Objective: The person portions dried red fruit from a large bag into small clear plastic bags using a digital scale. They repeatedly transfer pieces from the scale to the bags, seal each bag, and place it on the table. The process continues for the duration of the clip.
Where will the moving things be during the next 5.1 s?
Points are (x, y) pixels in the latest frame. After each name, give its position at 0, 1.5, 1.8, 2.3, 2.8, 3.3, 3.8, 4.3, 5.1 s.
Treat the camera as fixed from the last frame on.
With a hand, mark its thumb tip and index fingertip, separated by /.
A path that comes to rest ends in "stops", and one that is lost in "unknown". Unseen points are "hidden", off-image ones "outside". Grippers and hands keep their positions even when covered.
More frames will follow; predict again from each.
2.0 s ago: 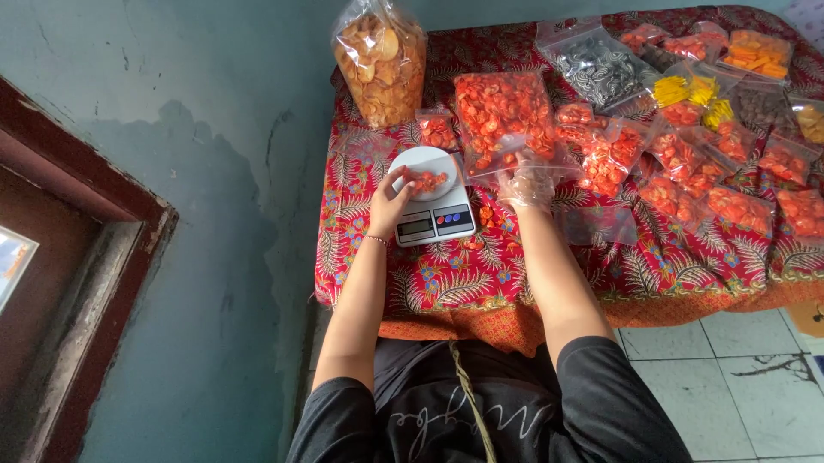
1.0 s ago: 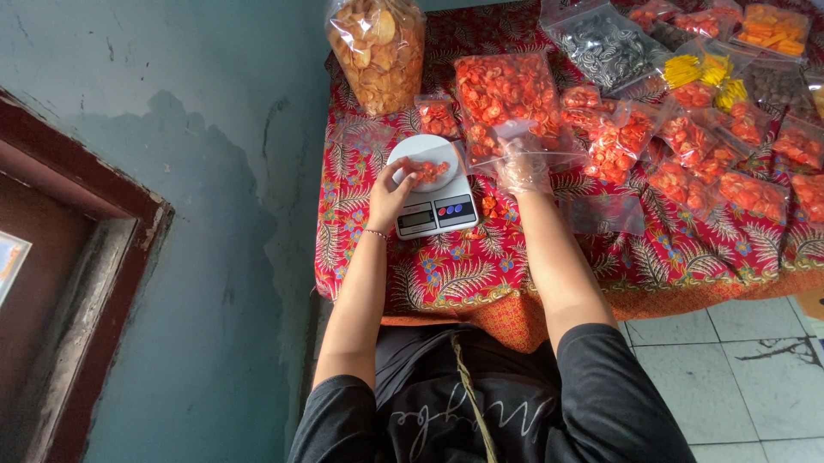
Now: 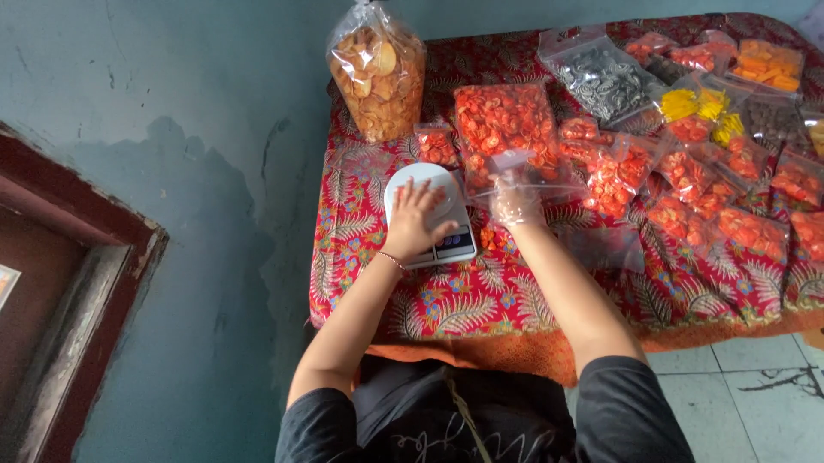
small clear zip bag of red dried fruit: (426, 201) (450, 205) (450, 205) (450, 205) (450, 205) (450, 200) stops
left hand: (458, 227)/(442, 187) (494, 314)/(522, 294) (501, 321)/(536, 301) (568, 303)/(557, 249) (559, 198)/(540, 161) (466, 191)/(456, 181) (476, 195)/(469, 189) (483, 198)/(475, 197) (479, 197)/(472, 196)
right hand: (494, 193)/(490, 181) (501, 181)/(502, 173) (518, 187)/(519, 181) (514, 197)/(514, 187) (522, 174)/(517, 172) (505, 191)/(502, 188) stops

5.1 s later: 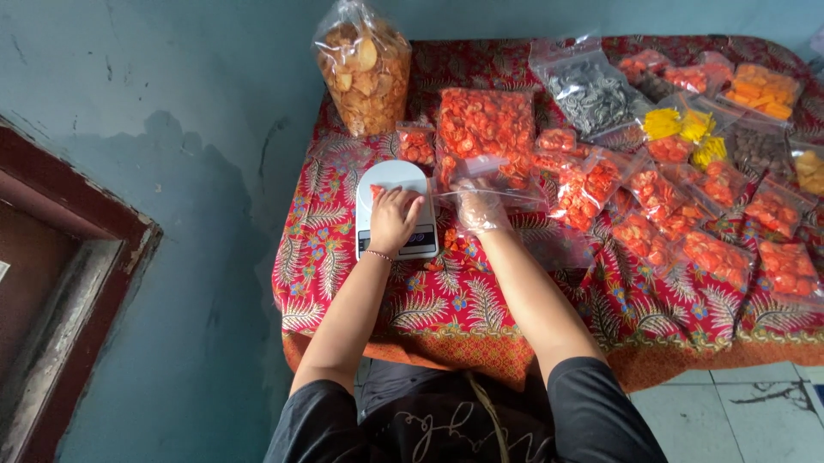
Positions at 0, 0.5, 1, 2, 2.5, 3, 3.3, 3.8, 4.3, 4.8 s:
small clear zip bag of red dried fruit: (397, 198) (394, 197) (392, 197) (392, 197) (402, 198) (412, 192) (413, 192) (417, 189) (416, 188) (429, 202)
left hand: (422, 199)/(418, 198) (419, 199)/(414, 198) (459, 275)/(464, 276) (450, 215)/(445, 193) (428, 250)/(415, 190) (435, 209)/(410, 168) (434, 211)/(410, 171) (438, 213)/(412, 167) (439, 214)/(415, 175) (448, 226)/(426, 194)
right hand: (456, 197)/(455, 193) (448, 187)/(446, 186) (454, 186)/(459, 177) (458, 187)/(463, 193) (452, 197)/(454, 192) (463, 198)/(470, 198) (468, 196)/(471, 194) (466, 189)/(469, 183) (458, 204)/(461, 201) (445, 203)/(452, 202)

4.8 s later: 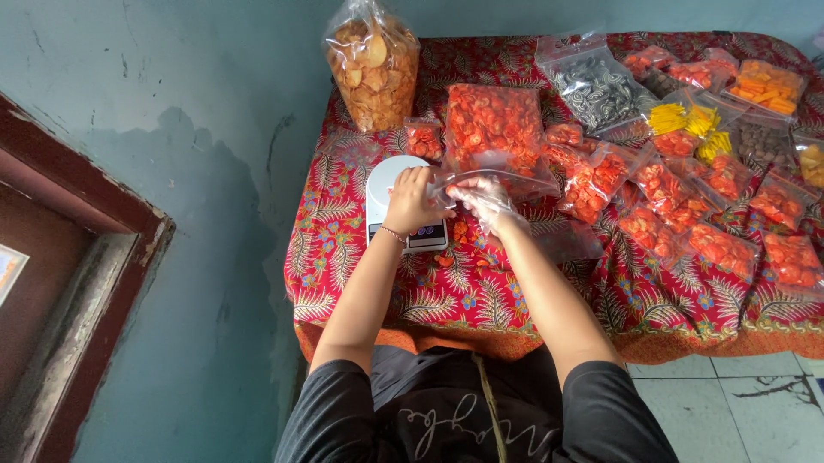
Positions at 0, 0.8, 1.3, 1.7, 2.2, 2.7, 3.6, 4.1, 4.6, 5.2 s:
small clear zip bag of red dried fruit: (436, 189) (442, 186) (440, 176) (394, 148) (398, 148) (400, 149) (407, 148) (417, 158) (427, 171) (436, 179)
piece of red dried fruit: hidden hidden hidden hidden hidden hidden hidden (473, 185) (454, 189) (466, 181)
left hand: (454, 215)/(432, 182) (455, 213)/(449, 165) (427, 194)/(423, 164) (405, 165)/(392, 151) (412, 165)/(401, 152) (410, 163)/(403, 158) (417, 169)/(409, 159) (421, 174)/(412, 164) (423, 182)/(416, 166) (425, 190)/(423, 170)
right hand: (452, 191)/(458, 190) (442, 194)/(443, 191) (460, 179)/(464, 179) (481, 188)/(468, 190) (488, 191)/(491, 169) (477, 185)/(481, 178) (472, 176)/(476, 169) (472, 181)/(477, 174) (460, 191)/(460, 181) (466, 180)/(466, 173)

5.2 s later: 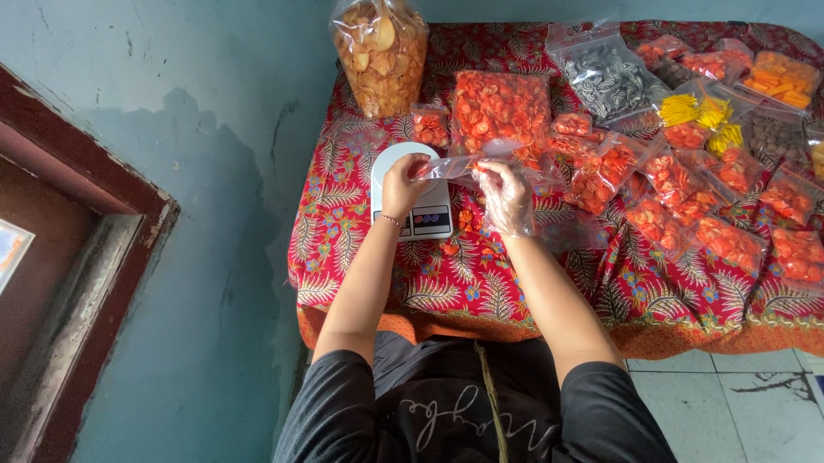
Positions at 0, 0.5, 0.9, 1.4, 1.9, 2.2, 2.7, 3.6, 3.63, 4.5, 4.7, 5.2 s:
small clear zip bag of red dried fruit: (444, 167) (444, 169) (445, 170) (448, 165) (428, 141) (416, 132) (406, 132) (410, 134) (410, 134) (415, 137) stops
piece of red dried fruit: (475, 170) (472, 169) (466, 170) (460, 164) (442, 141) hidden hidden hidden hidden hidden hidden hidden
left hand: (433, 179)/(430, 159) (437, 180)/(434, 162) (438, 180)/(434, 162) (438, 177)/(435, 162) (426, 160)/(424, 154) (424, 161)/(415, 146) (422, 163)/(412, 149) (417, 156)/(413, 144) (417, 156)/(412, 145) (420, 157)/(417, 145) stops
right hand: (474, 170)/(475, 162) (474, 172)/(472, 166) (472, 172)/(472, 167) (470, 169)/(474, 164) (489, 159)/(489, 154) (482, 168)/(482, 161) (462, 208)/(461, 200) (494, 188)/(512, 160) (492, 188)/(509, 159) (489, 181)/(508, 162) (492, 178)/(498, 168) (491, 175)/(503, 160)

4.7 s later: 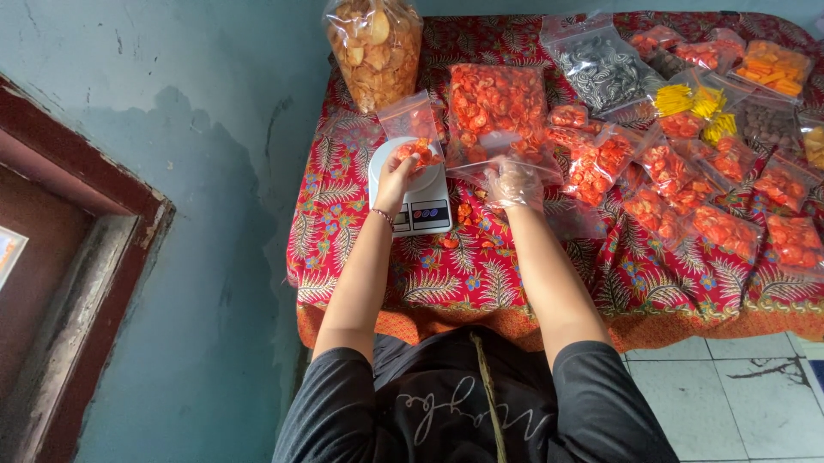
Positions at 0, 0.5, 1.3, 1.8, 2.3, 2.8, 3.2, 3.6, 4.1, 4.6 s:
small clear zip bag of red dried fruit: (411, 132) (415, 135) (417, 134) (418, 135) (421, 135) (419, 135) (426, 140) (433, 150) (433, 156) (437, 156)
piece of red dried fruit: hidden hidden hidden hidden hidden hidden (484, 179) (468, 157) (460, 146) (455, 143)
left hand: (417, 154)/(414, 142) (419, 155)/(416, 142) (419, 156)/(416, 144) (420, 159)/(419, 145) (423, 158)/(421, 144) (424, 158)/(419, 144) (424, 160)/(419, 144) (428, 164)/(423, 148) (433, 168)/(429, 152) (435, 169)/(433, 154)
right hand: (489, 173)/(494, 164) (487, 170)/(499, 155) (488, 173)/(506, 143) (489, 171)/(497, 159) (492, 169)/(497, 164) (491, 162)/(496, 162) (478, 177)/(484, 175) (463, 163)/(470, 157) (462, 151)/(466, 145) (463, 149)/(464, 143)

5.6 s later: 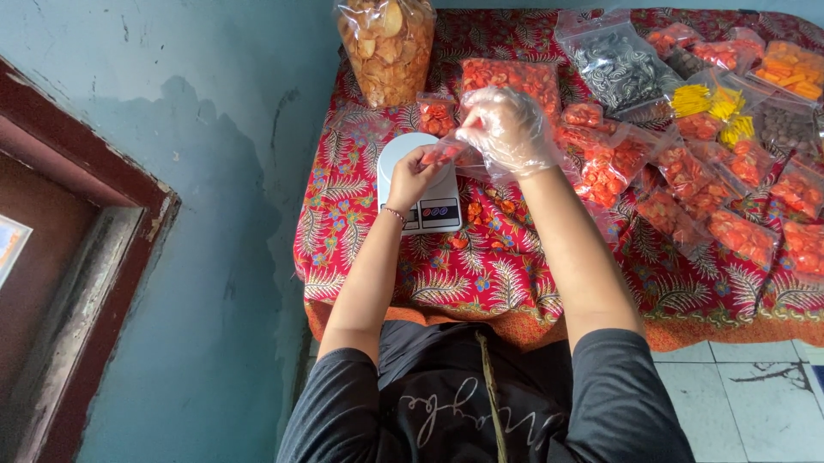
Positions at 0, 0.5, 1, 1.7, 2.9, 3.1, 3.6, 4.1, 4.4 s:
small clear zip bag of red dried fruit: (444, 149) (420, 125) (416, 127) (434, 132) (444, 156) (445, 159) (438, 153) (421, 130) (420, 133)
left hand: (444, 164)/(443, 151) (431, 151)/(423, 138) (435, 152)/(422, 136) (447, 161)/(438, 143) (447, 170)/(445, 158) (447, 170)/(446, 156) (449, 169)/(444, 158) (429, 149)/(421, 135) (428, 149)/(422, 138)
right hand: (461, 125)/(472, 124) (494, 171)/(499, 169) (500, 186)/(500, 167) (499, 177)/(505, 165) (490, 140)/(485, 132) (473, 145)/(479, 130) (456, 137)/(469, 125) (506, 194)/(509, 198) (505, 172)/(498, 154)

